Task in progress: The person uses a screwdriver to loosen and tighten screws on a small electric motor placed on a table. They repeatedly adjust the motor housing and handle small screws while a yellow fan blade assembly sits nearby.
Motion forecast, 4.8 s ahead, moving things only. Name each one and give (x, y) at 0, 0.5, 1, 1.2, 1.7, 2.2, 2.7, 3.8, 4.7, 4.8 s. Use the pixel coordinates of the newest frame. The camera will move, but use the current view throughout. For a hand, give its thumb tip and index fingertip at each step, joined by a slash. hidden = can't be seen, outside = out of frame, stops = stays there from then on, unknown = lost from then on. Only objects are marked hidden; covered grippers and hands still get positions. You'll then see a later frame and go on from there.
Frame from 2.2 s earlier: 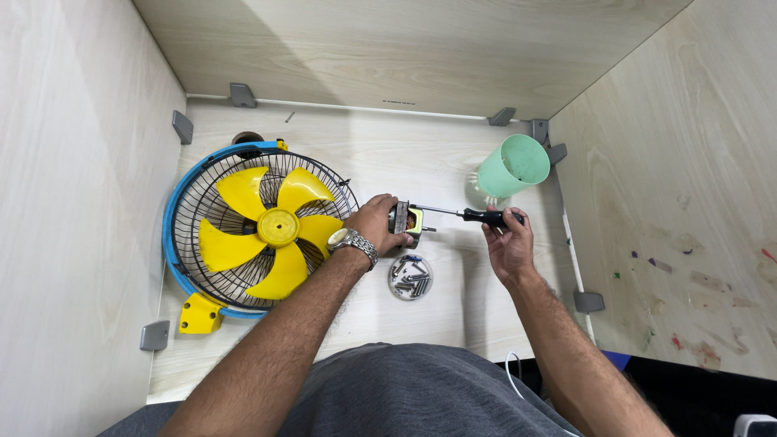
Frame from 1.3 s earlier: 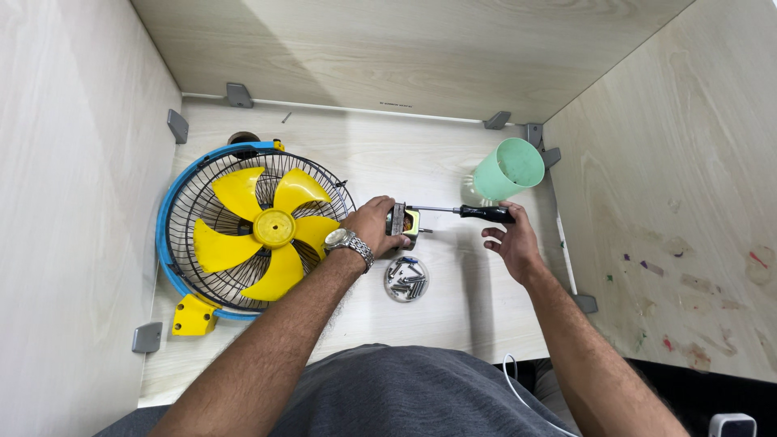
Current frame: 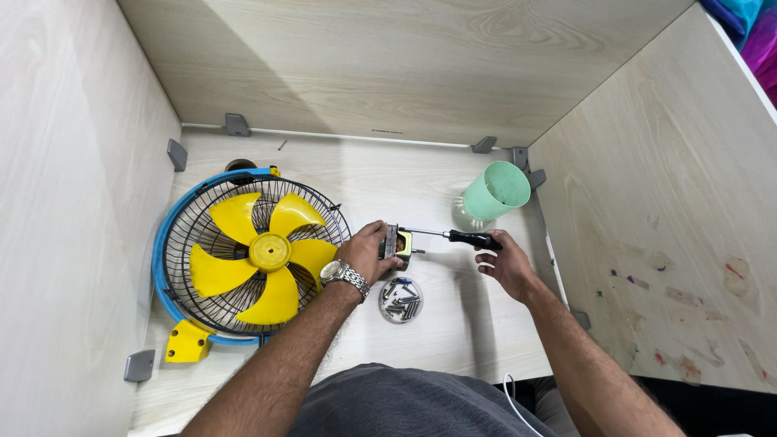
left hand: (403, 268)/(383, 229) (400, 268)/(383, 231) (399, 268)/(379, 232) (399, 268)/(378, 230) (399, 266)/(380, 233) (398, 271)/(380, 231) (401, 272)/(380, 230) (380, 233)/(380, 230) stops

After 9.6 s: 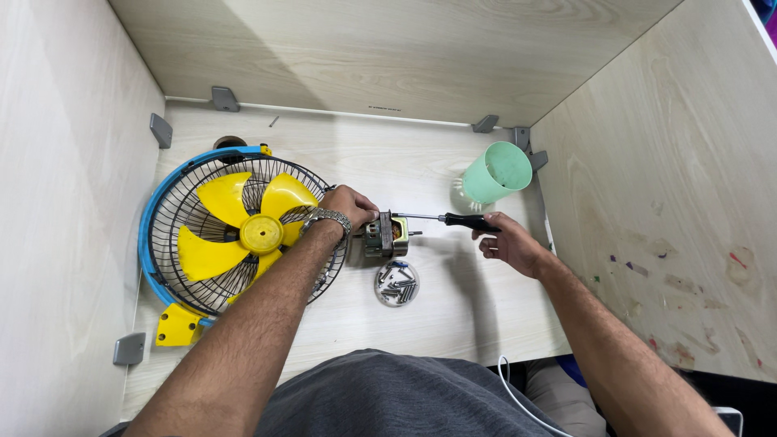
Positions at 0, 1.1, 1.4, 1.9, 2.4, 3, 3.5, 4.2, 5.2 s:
left hand: (374, 217)/(375, 213) (388, 254)/(374, 217) (388, 252)/(373, 215) (386, 257)/(369, 222) (386, 258)/(368, 227) (388, 255)/(373, 221) (386, 259)/(362, 241) stops
right hand: (489, 214)/(483, 223) (488, 212)/(483, 219) (488, 214)/(483, 221) (487, 207)/(485, 214) (492, 195)/(480, 200) (492, 199)/(484, 214) (485, 199)/(485, 214) (492, 195)/(500, 217) (493, 194)/(489, 214)

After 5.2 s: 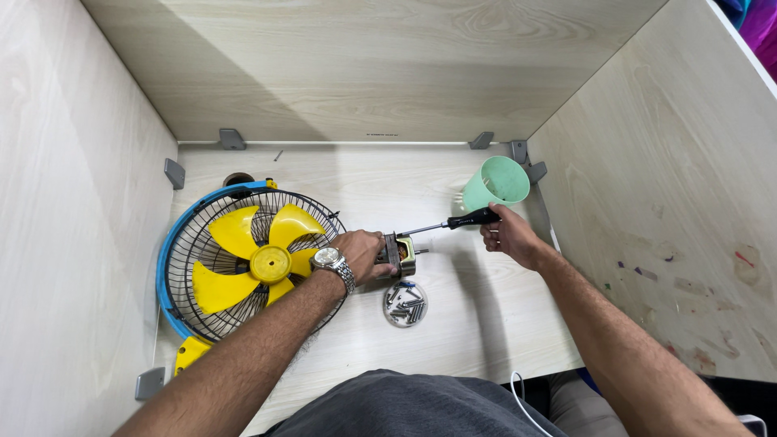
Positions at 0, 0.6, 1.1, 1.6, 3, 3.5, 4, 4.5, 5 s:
right hand: (493, 204)/(491, 224) (488, 197)/(498, 218) (488, 199)/(496, 219) (490, 194)/(483, 205) (487, 211)/(491, 227) (489, 216)/(490, 227) (485, 213)/(499, 231) (484, 211)/(499, 229) (484, 208)/(483, 235)

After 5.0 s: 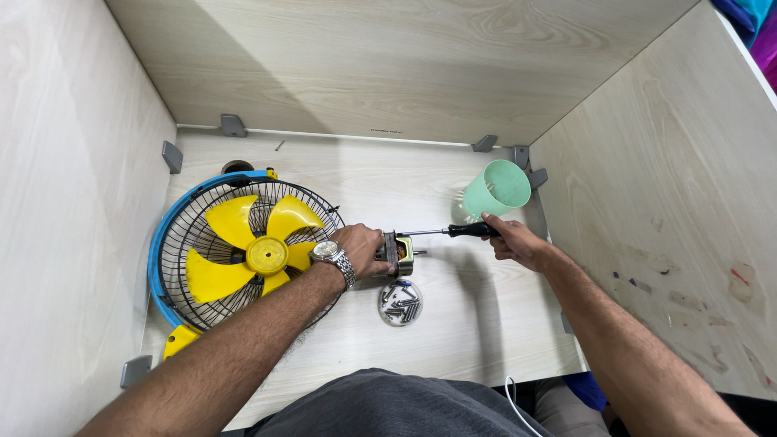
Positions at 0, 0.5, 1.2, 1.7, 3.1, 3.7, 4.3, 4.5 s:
black-handled screwdriver: (450, 231) (451, 230) (450, 231) (449, 229) (447, 228) (462, 244) (464, 238) (462, 246)
left hand: (390, 273)/(368, 254) (392, 273)/(369, 252) (391, 274)/(367, 255) (391, 274)/(367, 254) (389, 274)/(369, 252) (400, 271)/(382, 232) stops
right hand: (488, 213)/(485, 239) (486, 217)/(498, 232) (486, 212)/(502, 232) (489, 210)/(496, 229) (484, 210)/(492, 229) (500, 244)/(493, 256) (486, 263)/(472, 263) (476, 274)/(474, 270)

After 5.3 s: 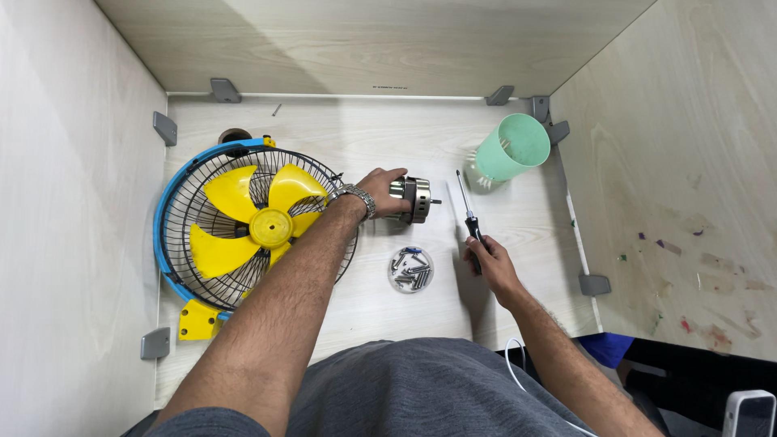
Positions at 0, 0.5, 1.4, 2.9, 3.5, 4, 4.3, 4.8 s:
black-handled screwdriver: (471, 222) (464, 223) (448, 229) (426, 224) (426, 224) (426, 224) (426, 224) hidden
left hand: (408, 211)/(403, 173) (400, 184)/(390, 160) (413, 263)/(426, 257) (402, 266)/(409, 259) (399, 258)/(402, 257) (399, 262)/(398, 255) (401, 259)/(399, 251) (396, 234)/(388, 230)
right hand: (470, 239)/(467, 252) (465, 244)/(466, 255) (444, 256)/(458, 253) (426, 263)/(427, 262) (416, 260)/(419, 254) (413, 251)/(420, 248) (412, 252)/(419, 251) (411, 229)/(403, 234)

